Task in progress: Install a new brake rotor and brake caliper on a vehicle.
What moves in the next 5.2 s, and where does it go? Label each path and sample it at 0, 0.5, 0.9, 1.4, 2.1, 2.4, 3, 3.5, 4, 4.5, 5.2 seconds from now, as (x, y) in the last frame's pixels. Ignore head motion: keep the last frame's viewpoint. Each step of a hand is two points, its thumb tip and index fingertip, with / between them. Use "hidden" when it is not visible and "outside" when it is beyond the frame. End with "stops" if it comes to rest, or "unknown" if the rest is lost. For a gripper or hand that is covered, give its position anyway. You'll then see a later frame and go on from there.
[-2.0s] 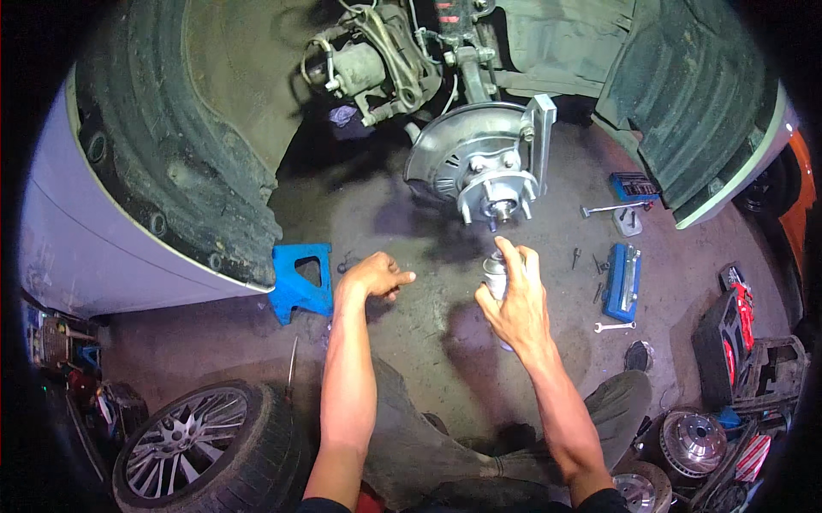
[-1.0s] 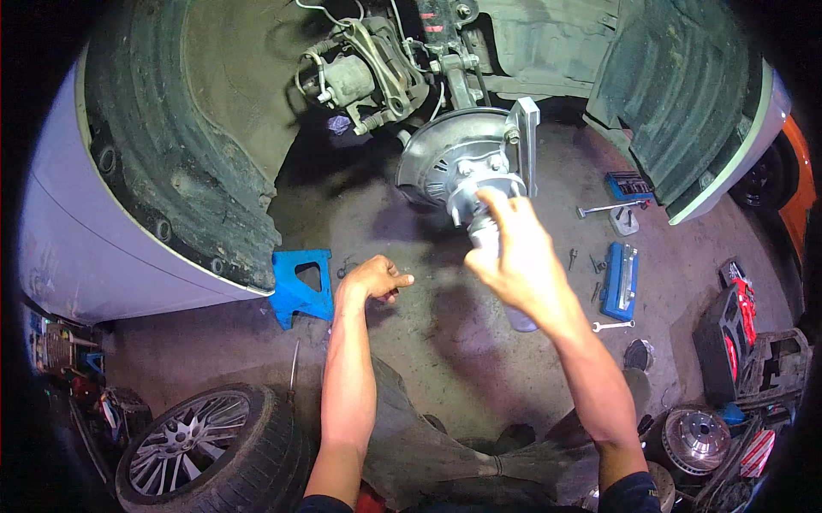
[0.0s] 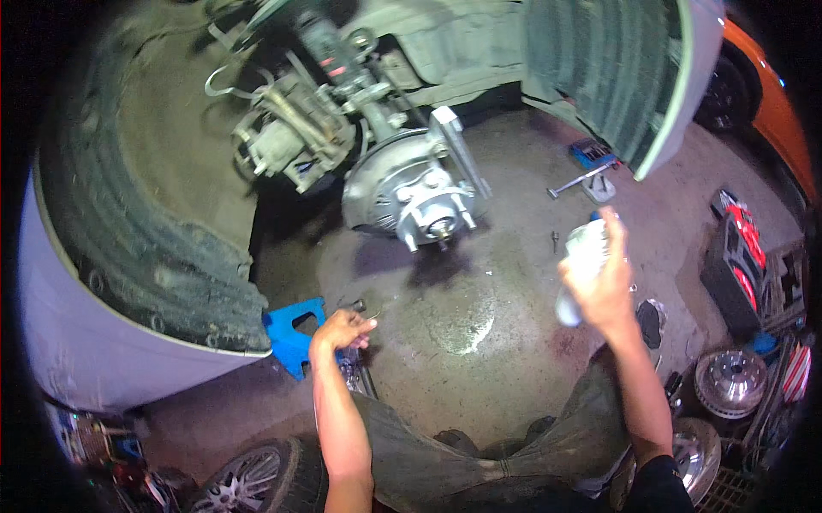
aerosol spray can: (582, 267) (665, 327) (696, 351) stops
drilled and slotted brake rotor: (731, 382) (731, 382) (731, 382) (731, 382) (731, 382) (731, 382) (731, 382) (727, 385) (727, 386) (713, 389) (677, 403)
drilled and slotted brake rotor: (681, 462) (681, 462) (681, 462) (681, 462) (681, 462) (674, 475) stops
left hand: (377, 320)/(367, 331) (379, 328)/(370, 333) (372, 342)/(357, 338) (347, 353)/(337, 347) (466, 318)/(436, 317) (467, 320)/(442, 317) (452, 329)/(432, 324) (423, 345)/(398, 349) (415, 344)/(388, 343) (393, 331)/(363, 332) (451, 367)/(415, 363)
right hand: (581, 261)/(609, 216) (690, 312)/(694, 319) (693, 334)/(708, 342) (683, 346)/(700, 353) (686, 446)/(700, 450) (705, 487)/(712, 487) (728, 428)/(733, 437) (732, 403)/(731, 413) (729, 398)/(733, 410) (726, 401)/(731, 409) (698, 396)/(691, 399)

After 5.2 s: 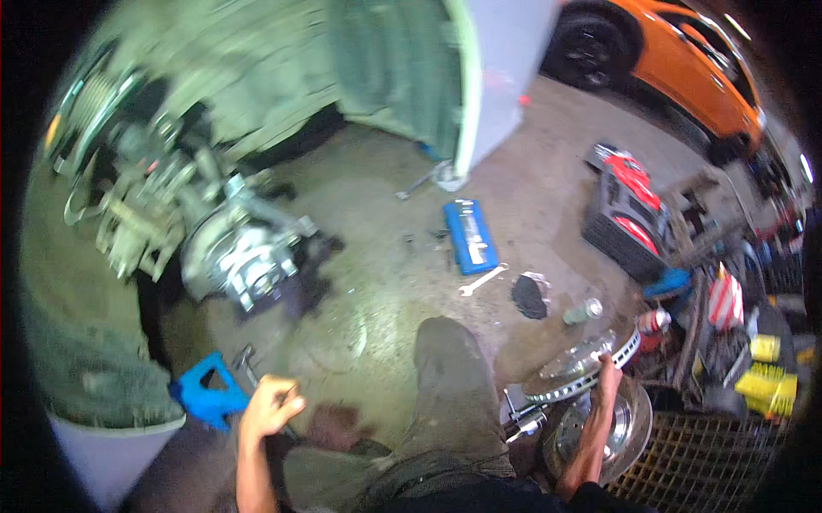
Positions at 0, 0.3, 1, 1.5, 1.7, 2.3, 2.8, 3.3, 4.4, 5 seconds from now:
drilled and slotted brake rotor: (581, 366) (552, 383) (492, 386) (404, 305) (298, 267) (271, 254) (277, 257) (275, 244) (258, 247) (255, 252)
left hand: (308, 403)/(283, 405) (407, 390)/(386, 392) (428, 315)/(444, 310) (268, 320)/(292, 297) (203, 315)/(219, 301) (201, 299)/(206, 299) (210, 294)/(209, 291) (206, 282)/(205, 280) (198, 282)/(190, 285) (199, 286)/(185, 301)
right hand: (602, 354)/(597, 357) (587, 358)/(579, 358) (533, 420)/(530, 384) (530, 310)/(544, 271) (330, 209)/(355, 204) (288, 169)/(315, 173) (301, 175)/(327, 179) (311, 173)/(332, 174) (310, 187)/(328, 192) (321, 188)/(330, 195)

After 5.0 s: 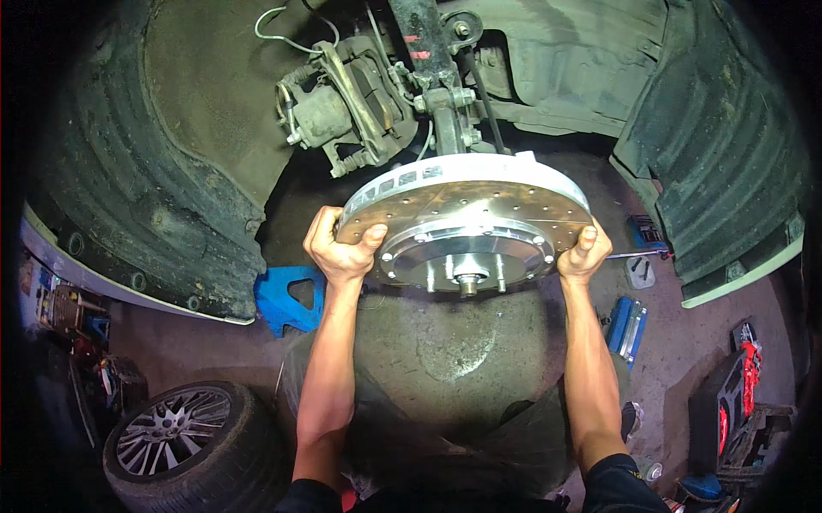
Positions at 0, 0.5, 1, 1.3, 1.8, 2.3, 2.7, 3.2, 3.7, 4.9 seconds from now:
drilled and slotted brake rotor: (465, 228) (467, 228) (465, 239) (488, 231) (502, 241) (483, 234) (493, 223) (497, 226) (481, 221) (476, 221)
chrome lug nut: hidden hidden hidden hidden hidden hidden hidden (328, 386) (488, 325) (476, 296)
left hand: (389, 224)/(349, 220) (390, 229)/(351, 223) (399, 249)/(326, 230) (387, 257)/(446, 272) (455, 270)/(462, 259) (457, 239)/(477, 229) (450, 225)/(469, 213) (452, 246)/(468, 242) (428, 252)/(449, 252) (404, 248)/(448, 237)
right hand: (591, 228)/(574, 230) (598, 225)/(582, 227) (604, 234)/(590, 231) (605, 227)/(593, 225) (614, 262)/(631, 249) (542, 298)/(545, 298) (392, 384)/(394, 365) (333, 398)/(328, 389) (492, 327)/(500, 323) (479, 292)/(474, 297)

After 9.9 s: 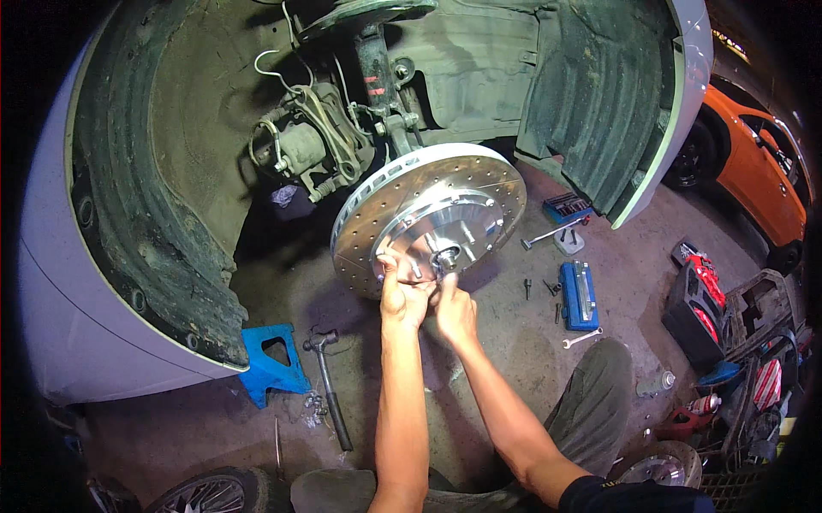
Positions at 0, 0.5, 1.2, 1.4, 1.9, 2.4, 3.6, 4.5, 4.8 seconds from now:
chrome lug nut: (443, 277) (445, 276) (444, 277) (444, 279) (444, 277) (459, 241) stops
left hand: (378, 259)/(409, 246) (376, 259)/(407, 248) (377, 259)/(410, 249) (377, 259)/(409, 246) (379, 260)/(406, 245) (375, 264)/(407, 251) (354, 293)/(355, 300) (348, 282)/(342, 288) (349, 287)/(351, 295)
right hand: (451, 278)/(443, 295) (447, 277)/(446, 292) (442, 281)/(443, 296) (438, 285)/(454, 286) (441, 279)/(448, 289) (525, 201)/(519, 201) (493, 132)/(504, 155) (499, 144)/(511, 163) (507, 144)/(514, 164)

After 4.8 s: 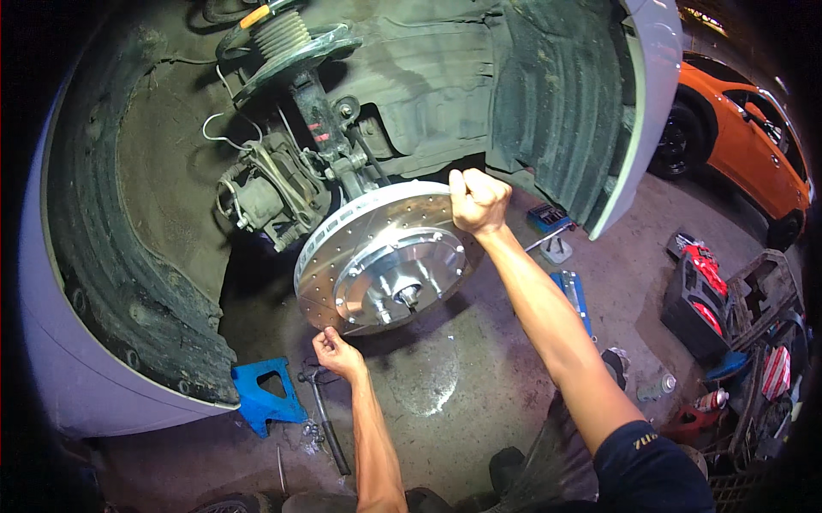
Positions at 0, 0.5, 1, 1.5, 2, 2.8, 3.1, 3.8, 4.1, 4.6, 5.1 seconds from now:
chrome lug nut: hidden hidden hidden hidden (325, 441) (431, 310) stops
left hand: (325, 325)/(328, 331) (368, 220)/(361, 215) (333, 285)/(292, 271) (331, 391)/(321, 388) (329, 445)/(324, 448) (427, 313)/(430, 309) (420, 310)/(427, 306) (416, 307)/(432, 304) (422, 305)/(438, 310) stops
right hand: (455, 171)/(466, 191) (470, 284)/(459, 293) (432, 298)/(435, 308) (415, 264)/(430, 272) (443, 395)/(463, 388) (437, 324)/(438, 309) (436, 321)/(437, 308) (443, 306)/(426, 321) (436, 307)/(427, 321) (446, 302)/(426, 321) (446, 303)/(427, 322)

